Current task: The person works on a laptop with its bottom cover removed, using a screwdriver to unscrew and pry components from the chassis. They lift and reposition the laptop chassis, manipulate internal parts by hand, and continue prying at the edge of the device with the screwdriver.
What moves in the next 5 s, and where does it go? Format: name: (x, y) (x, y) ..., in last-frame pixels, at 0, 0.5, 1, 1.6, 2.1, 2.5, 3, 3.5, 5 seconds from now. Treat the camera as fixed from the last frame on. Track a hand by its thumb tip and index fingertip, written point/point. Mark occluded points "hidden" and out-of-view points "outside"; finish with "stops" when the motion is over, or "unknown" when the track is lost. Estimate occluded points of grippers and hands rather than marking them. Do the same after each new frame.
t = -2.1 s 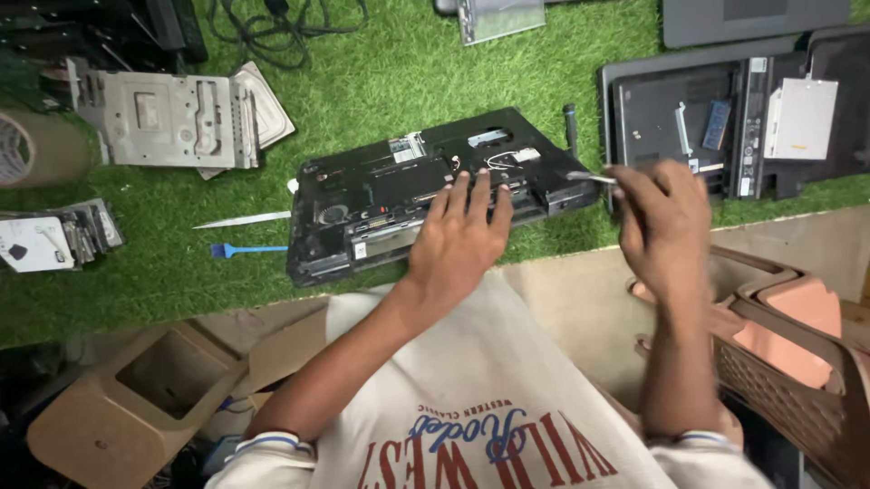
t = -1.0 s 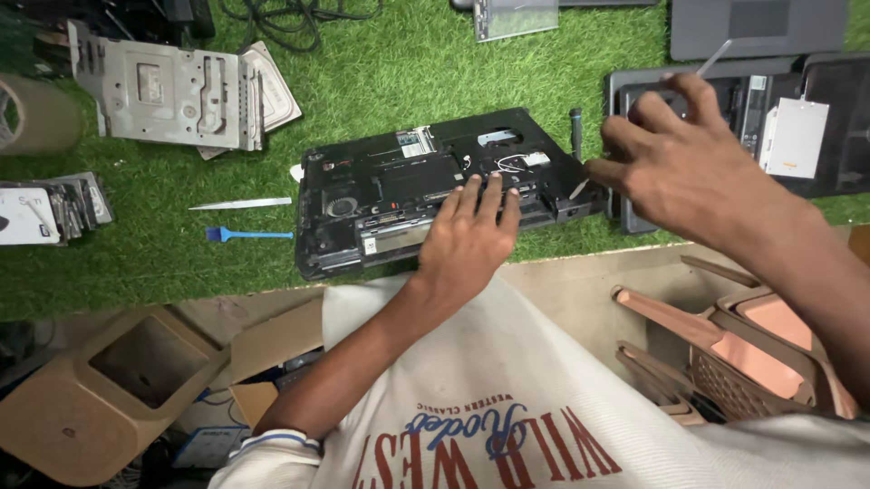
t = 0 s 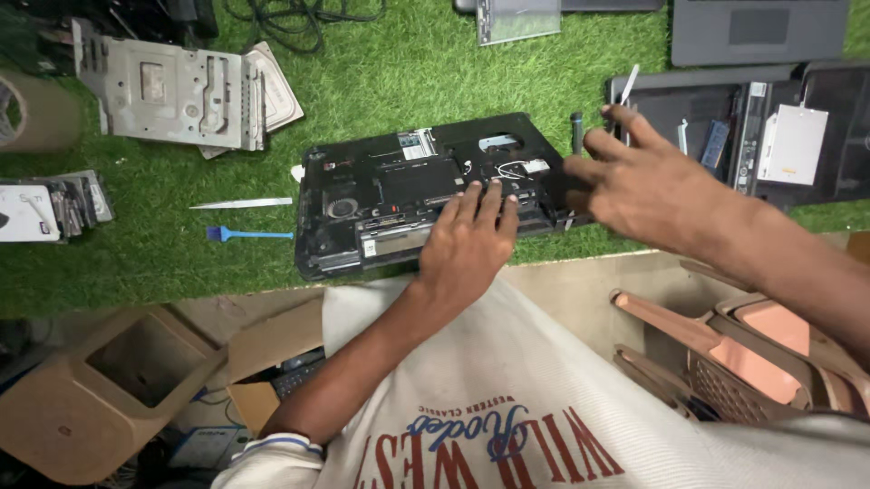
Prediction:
black laptop with bottom cover removed: (438, 196) (448, 204) (426, 236) (419, 225) (400, 203) (393, 192) (393, 181) (389, 164) (363, 146)
thin metal pry tool: (601, 147) (644, 172) (662, 170) (575, 279) (540, 282) (532, 257) (531, 242) (519, 227) (466, 214)
left hand: (494, 230)/(505, 198) (502, 238)/(516, 205) (483, 272)/(493, 242) (481, 277)/(503, 250) (470, 255)/(477, 226) (463, 244)/(466, 213) (462, 234)/(465, 205) (464, 216)/(468, 182) (440, 202)/(442, 169)
right hand: (615, 205)/(577, 199) (623, 224)/(607, 206) (645, 210)/(602, 183) (567, 281)/(568, 268) (523, 276)/(522, 262) (523, 254)/(516, 247) (526, 240)/(518, 235) (509, 224)/(505, 209) (460, 198)/(465, 200)

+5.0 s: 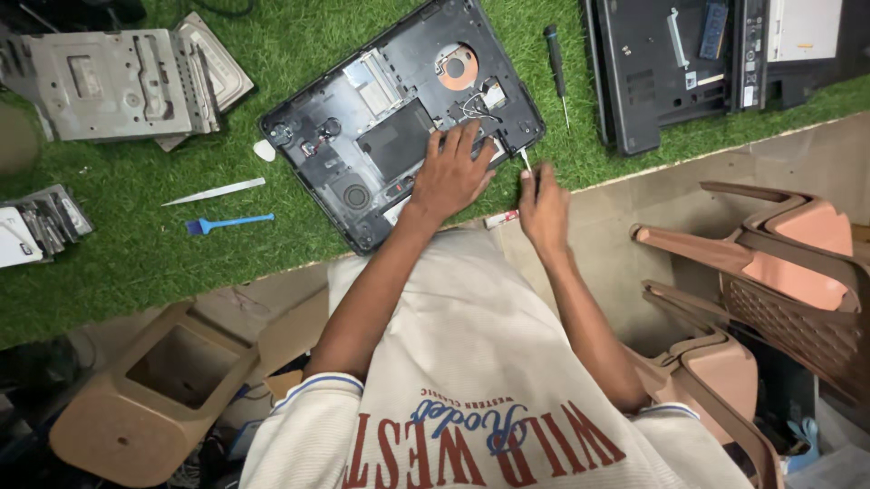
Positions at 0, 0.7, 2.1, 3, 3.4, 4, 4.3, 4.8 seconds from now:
black laptop with bottom cover removed: (402, 122) (391, 149) (370, 151) (364, 145) (368, 143) (371, 132) (374, 130) (379, 148)
thin metal pry tool: (531, 177) (535, 180) (462, 224) (473, 219) (477, 215) (499, 191) (527, 163) (557, 208)
left hand: (499, 169)/(497, 129) (488, 194)/(485, 158) (464, 197)/(463, 159) (460, 195)/(455, 158) (463, 193)/(458, 154) (462, 187)/(460, 148) (463, 187)/(460, 149) (463, 208)/(465, 170)
right hand: (523, 159)/(527, 161) (524, 180)/(535, 174) (447, 193)/(455, 201) (470, 200)/(466, 195) (475, 196)/(471, 192) (502, 173)/(501, 157) (528, 143)/(538, 132) (668, 72)/(683, 63)

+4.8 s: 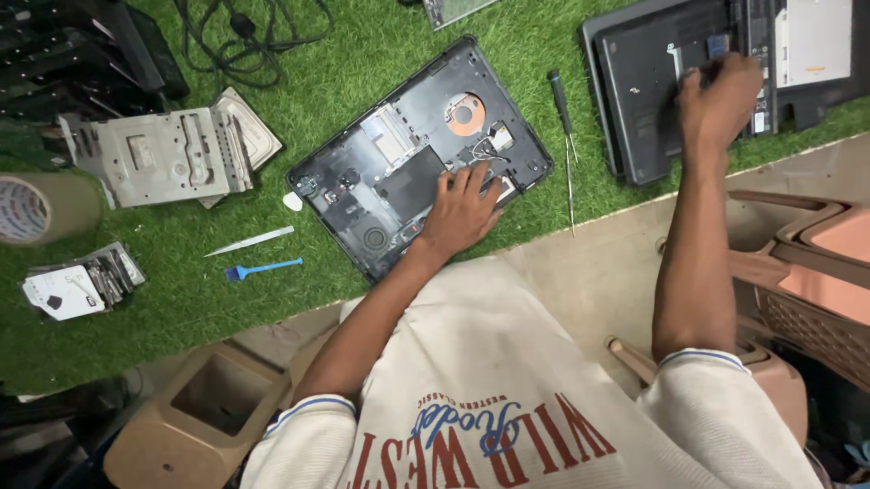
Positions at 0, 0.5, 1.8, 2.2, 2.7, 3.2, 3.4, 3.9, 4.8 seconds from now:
black laptop with bottom cover removed: (419, 162) (430, 173) (466, 198) stops
small silver metal bracket: (677, 64) (683, 71) (519, 194) (521, 207) (515, 205) (521, 220) (515, 230) (490, 240) (540, 254)
left hand: (502, 211)/(502, 174) (509, 218)/(509, 182) (511, 200)/(508, 188) (512, 195)/(516, 189) (504, 196)/(508, 190) (511, 223)/(512, 222) (503, 221)/(516, 236) (496, 233)/(502, 220) (523, 260)/(526, 248)
right hand: (695, 69)/(709, 60) (694, 75)/(705, 69) (536, 207)/(544, 204) (551, 204)/(552, 199) (548, 212)/(546, 208) (534, 213)/(534, 215) (538, 224)/(540, 224) (722, 136)/(730, 127) (578, 225)/(584, 221)

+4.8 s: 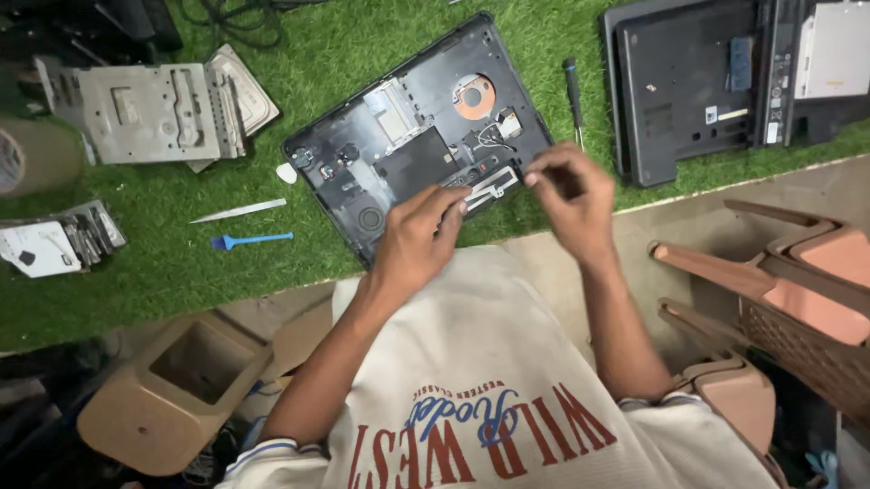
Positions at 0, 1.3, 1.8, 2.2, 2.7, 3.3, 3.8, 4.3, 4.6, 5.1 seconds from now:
small silver metal bracket: (478, 198) (520, 177) (528, 161) (536, 158) (549, 166) (558, 183) (550, 183) (545, 177) (534, 202) (502, 222)
left hand: (461, 207)/(465, 192) (499, 183)/(507, 172) (504, 167)/(514, 157) (513, 165)/(526, 152) (536, 170)/(542, 154) (545, 190)/(555, 165) (529, 186)/(546, 174) (525, 182)/(539, 169) (515, 216)/(517, 217) (492, 235)/(499, 237)
right hand: (532, 179)/(537, 174) (556, 174)/(554, 168) (561, 161)/(566, 153) (573, 154)/(579, 145) (591, 165)/(597, 154) (607, 181)/(610, 172) (606, 185)/(615, 178) (593, 186)/(602, 173) (564, 216)/(564, 201) (547, 224)/(541, 205)

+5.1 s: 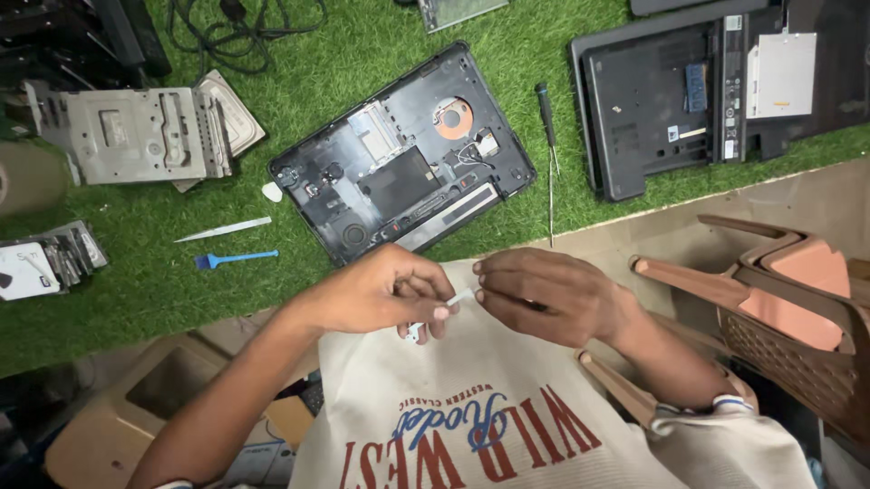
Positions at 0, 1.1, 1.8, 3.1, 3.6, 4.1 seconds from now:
small silver metal bracket: (451, 302) (454, 297) (462, 294) (417, 246) (393, 217) (432, 224)
left hand: (444, 312)/(452, 311) (450, 310)/(454, 306) (461, 303)/(465, 298) (418, 244)/(425, 240) (388, 204)/(397, 197) (427, 213)/(430, 208)
right hand: (494, 308)/(485, 292) (688, 83)/(695, 73) (710, 86)/(715, 74) (703, 60)/(710, 61) (515, 178)/(508, 172) (470, 249)/(469, 244)

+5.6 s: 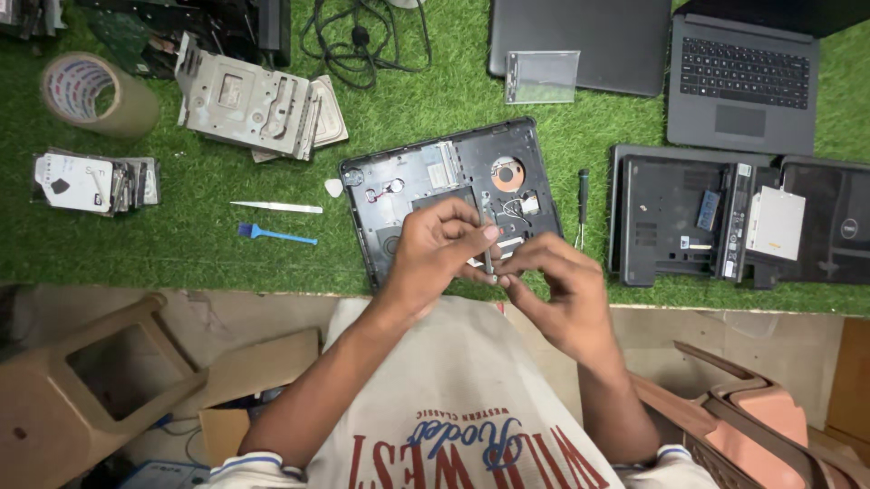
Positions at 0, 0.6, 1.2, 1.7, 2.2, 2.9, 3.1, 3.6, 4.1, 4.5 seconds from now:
small silver metal bracket: (487, 242) (487, 246) (486, 243) (485, 237) (510, 239) (670, 219) (672, 218) (688, 226) stops
left hand: (490, 231)/(487, 230) (491, 233)/(486, 237) (488, 232)/(489, 239) (485, 232)/(481, 233) (492, 233)/(494, 226) (385, 215)/(391, 204) (382, 215)/(387, 204) (344, 260)/(329, 243) (367, 223)/(353, 201) (362, 278)/(361, 242)
right hand: (506, 281)/(506, 267) (507, 293)/(512, 283) (509, 292)/(508, 286) (502, 272)/(513, 256) (518, 253)/(530, 246) (667, 231)/(675, 235) (667, 231)/(676, 232) (562, 226)/(562, 223) (554, 237)/(560, 224) (556, 256)/(564, 237)

